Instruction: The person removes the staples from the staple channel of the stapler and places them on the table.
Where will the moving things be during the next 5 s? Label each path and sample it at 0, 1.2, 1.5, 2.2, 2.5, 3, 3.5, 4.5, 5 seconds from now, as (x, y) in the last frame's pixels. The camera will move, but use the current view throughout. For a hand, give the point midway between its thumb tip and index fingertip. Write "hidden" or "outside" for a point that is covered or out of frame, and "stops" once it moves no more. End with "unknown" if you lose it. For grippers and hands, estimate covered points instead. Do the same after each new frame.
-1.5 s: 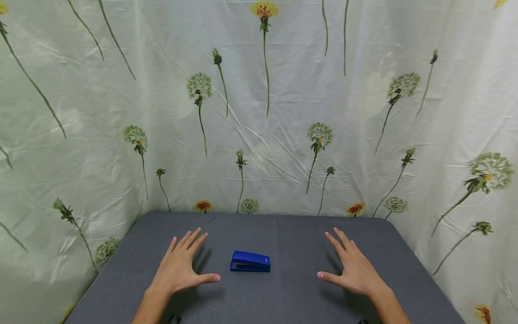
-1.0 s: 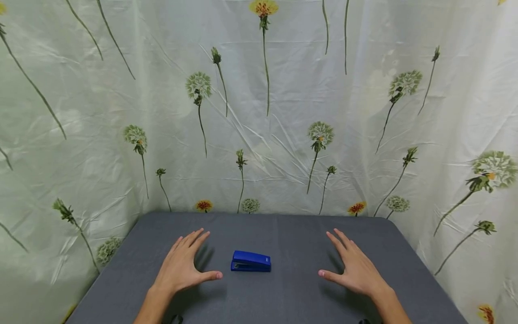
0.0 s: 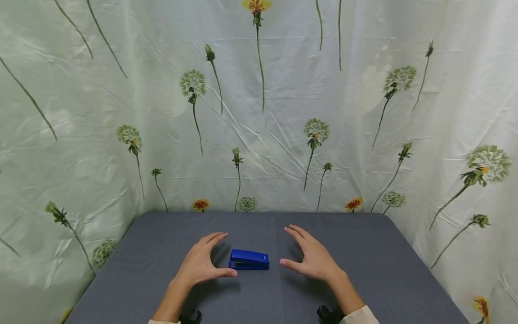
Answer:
left hand: (229, 254) (235, 257) (237, 257) (237, 260) stops
right hand: (280, 246) (241, 257) (236, 259) (237, 258) (242, 253) (253, 248) (261, 248) (281, 251) (285, 254)

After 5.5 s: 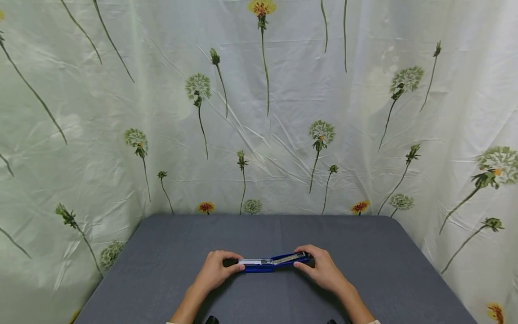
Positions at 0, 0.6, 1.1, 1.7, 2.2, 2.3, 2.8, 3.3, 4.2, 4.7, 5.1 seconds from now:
right hand: (292, 260) (286, 256) (266, 263) (259, 267) (259, 268) (259, 268) (257, 269) (255, 267) stops

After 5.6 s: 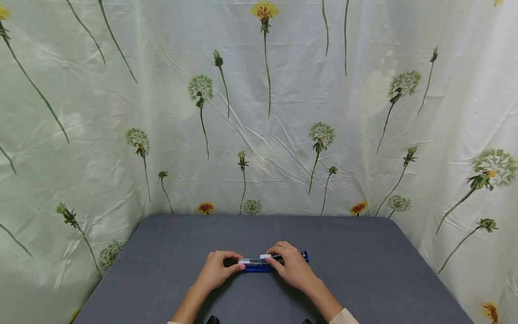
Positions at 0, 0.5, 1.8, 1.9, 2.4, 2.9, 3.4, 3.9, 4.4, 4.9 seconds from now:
silver strip of staples: (265, 257) (272, 254) (304, 248) (307, 248) (323, 250) (326, 257) (327, 262) stops
right hand: (263, 261) (271, 257) (304, 251) (307, 252) (322, 252) (326, 260) (326, 264) stops

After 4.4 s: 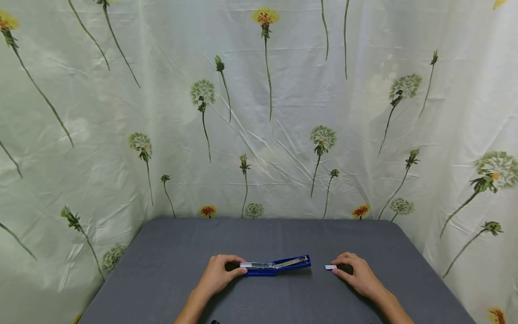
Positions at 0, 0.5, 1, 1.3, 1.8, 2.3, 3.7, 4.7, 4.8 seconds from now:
blue stapler: (267, 268) (267, 269) (267, 269) (267, 269) (267, 269) (265, 269) (253, 270) stops
right hand: (330, 270) (330, 270) (327, 260) (317, 254) (292, 249) (269, 254) (249, 273) (245, 265) (244, 265)

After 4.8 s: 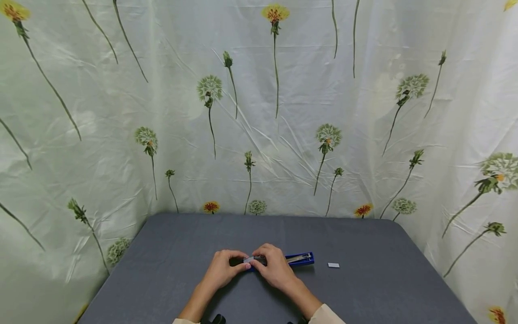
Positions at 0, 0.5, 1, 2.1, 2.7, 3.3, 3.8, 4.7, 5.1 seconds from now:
blue stapler: (254, 266) (254, 267) (257, 267) (266, 265) stops
silver strip of staples: (249, 259) (250, 259) (252, 258) (265, 254) (280, 247) (294, 245) (310, 241) (331, 247) (341, 253)
right hand: (249, 261) (249, 262) (252, 260) (265, 255) (280, 250) (294, 248) (311, 245) (334, 249) (343, 255)

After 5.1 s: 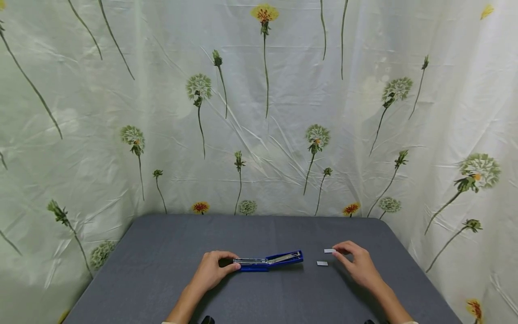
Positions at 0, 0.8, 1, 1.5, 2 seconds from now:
silver strip of staples: (329, 251) (337, 256) (337, 257) (338, 261) (337, 262)
right hand: (332, 253) (339, 258) (340, 260) (340, 262) (338, 264)

